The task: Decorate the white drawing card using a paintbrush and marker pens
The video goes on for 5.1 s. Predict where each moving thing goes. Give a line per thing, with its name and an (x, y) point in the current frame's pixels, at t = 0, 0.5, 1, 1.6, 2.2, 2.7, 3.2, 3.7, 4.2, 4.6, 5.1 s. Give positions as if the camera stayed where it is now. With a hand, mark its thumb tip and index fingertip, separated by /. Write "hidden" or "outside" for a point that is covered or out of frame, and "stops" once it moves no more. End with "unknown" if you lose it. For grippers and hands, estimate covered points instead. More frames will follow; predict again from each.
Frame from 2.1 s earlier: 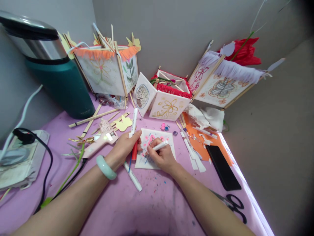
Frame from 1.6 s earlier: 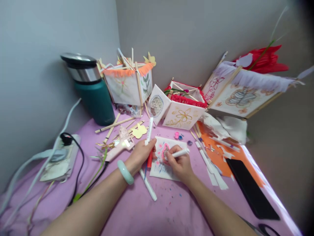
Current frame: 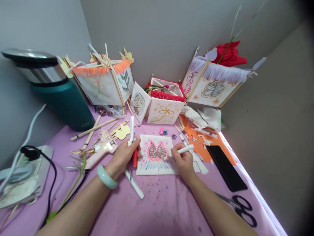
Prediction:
white drawing card with pink butterfly: (156, 155) (156, 155) (156, 155) (158, 156) (161, 160) (161, 168) stops
white marker with peach band: (184, 150) (181, 151) (187, 150) (184, 154) (188, 158) (181, 162) (180, 176) (167, 164) (169, 164) (211, 148) (206, 155)
white marker with blue band: (132, 130) (132, 130) (132, 132) (138, 131) (138, 131) (136, 131) (157, 144) (161, 148) (160, 148) (138, 130) (158, 150)
red marker: (135, 157) (134, 158) (135, 159) (140, 156) (137, 158) (144, 156) hidden hidden hidden (137, 155) (149, 156)
thin blue paintbrush: (132, 170) (130, 171) (130, 173) (132, 171) (131, 170) (129, 170) (140, 176) (139, 173) (138, 170) (137, 168) (140, 183)
left hand: (141, 138)/(139, 148) (142, 138)/(139, 149) (142, 138)/(141, 149) (145, 141)/(147, 148) (147, 143)/(148, 143) (147, 143)/(151, 142) (146, 154)/(153, 141) (145, 156)/(151, 146) (147, 154)/(152, 147) (145, 143)/(144, 146) (152, 158)/(158, 147)
right hand: (171, 148)/(175, 154) (169, 149)/(172, 154) (175, 145)/(177, 153) (174, 147)/(172, 142) (178, 152)/(175, 144) (174, 156)/(173, 154) (171, 170)/(167, 166) (162, 164)/(160, 163) (168, 163)/(165, 162) (203, 145)/(200, 134) (171, 159)/(166, 154)

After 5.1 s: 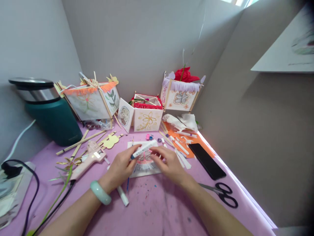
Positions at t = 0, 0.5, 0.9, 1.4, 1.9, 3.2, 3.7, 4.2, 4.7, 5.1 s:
white drawing card with pink butterfly: (144, 159) (144, 159) (144, 159) (144, 159) (144, 157) (145, 150) (145, 158) (144, 162) stops
white marker with blue band: (143, 149) (145, 149) (147, 153) (172, 151) hidden hidden hidden hidden (170, 149) (170, 149)
red marker: (135, 155) (145, 154) (152, 153) hidden hidden hidden hidden hidden hidden (175, 152)
thin blue paintbrush: (128, 182) (134, 184) (136, 190) (123, 174) (123, 167) hidden hidden hidden hidden (121, 142)
left hand: (138, 157)/(143, 148) (143, 161)/(144, 143) (148, 165)/(152, 151) (126, 149)/(128, 145) (126, 150)/(127, 147) (128, 146)/(131, 145) (129, 146)/(127, 158) (125, 150)/(130, 144) (125, 152)/(130, 150) (122, 150)/(126, 148)
right hand: (153, 154)/(150, 151) (145, 154)/(144, 154) (146, 153)/(148, 154) (175, 145)/(178, 143) (162, 156)/(160, 151) (162, 147)/(163, 145) (164, 149)/(163, 152) (165, 149)/(165, 154) (161, 152)/(163, 158) (158, 154)/(160, 159)

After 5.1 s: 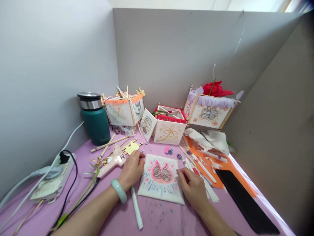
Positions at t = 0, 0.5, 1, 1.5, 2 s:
thin blue paintbrush: (141, 151) (144, 156) (146, 152) (142, 151) (157, 153)
left hand: (141, 159)/(145, 158) (143, 159)/(146, 153) (147, 166)/(151, 165) (146, 162)/(144, 164) (152, 165)/(153, 167)

